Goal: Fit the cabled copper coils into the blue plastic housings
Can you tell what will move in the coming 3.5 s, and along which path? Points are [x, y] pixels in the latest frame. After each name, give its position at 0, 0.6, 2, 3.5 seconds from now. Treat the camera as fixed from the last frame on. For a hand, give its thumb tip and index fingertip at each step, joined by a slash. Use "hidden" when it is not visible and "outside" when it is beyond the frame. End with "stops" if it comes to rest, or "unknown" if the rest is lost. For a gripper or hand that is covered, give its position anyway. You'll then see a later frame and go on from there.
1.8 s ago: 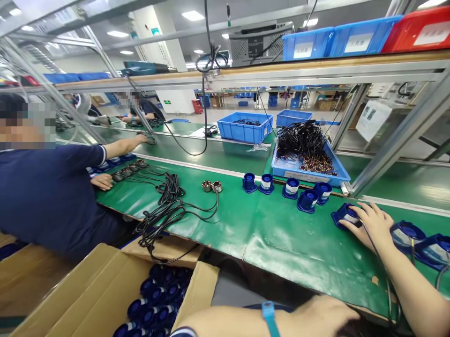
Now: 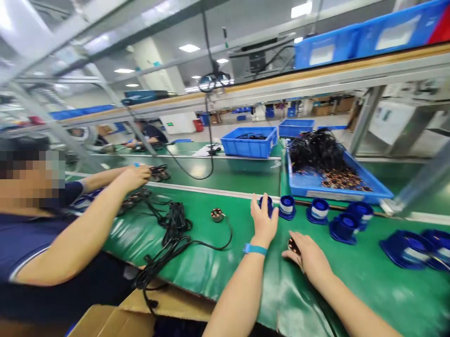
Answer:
copper coil with black cable: [294, 246] [295, 249] [296, 248] [298, 235]
blue plastic housing: [266, 205] [272, 211] [271, 210] [296, 239]
left hand: [275, 210]/[267, 197] [275, 216]/[267, 205] [279, 217]/[263, 206] [280, 248]/[276, 243]
right hand: [280, 248]/[284, 234] [288, 255]/[291, 237] [289, 255]/[295, 240] [288, 242]/[297, 224]

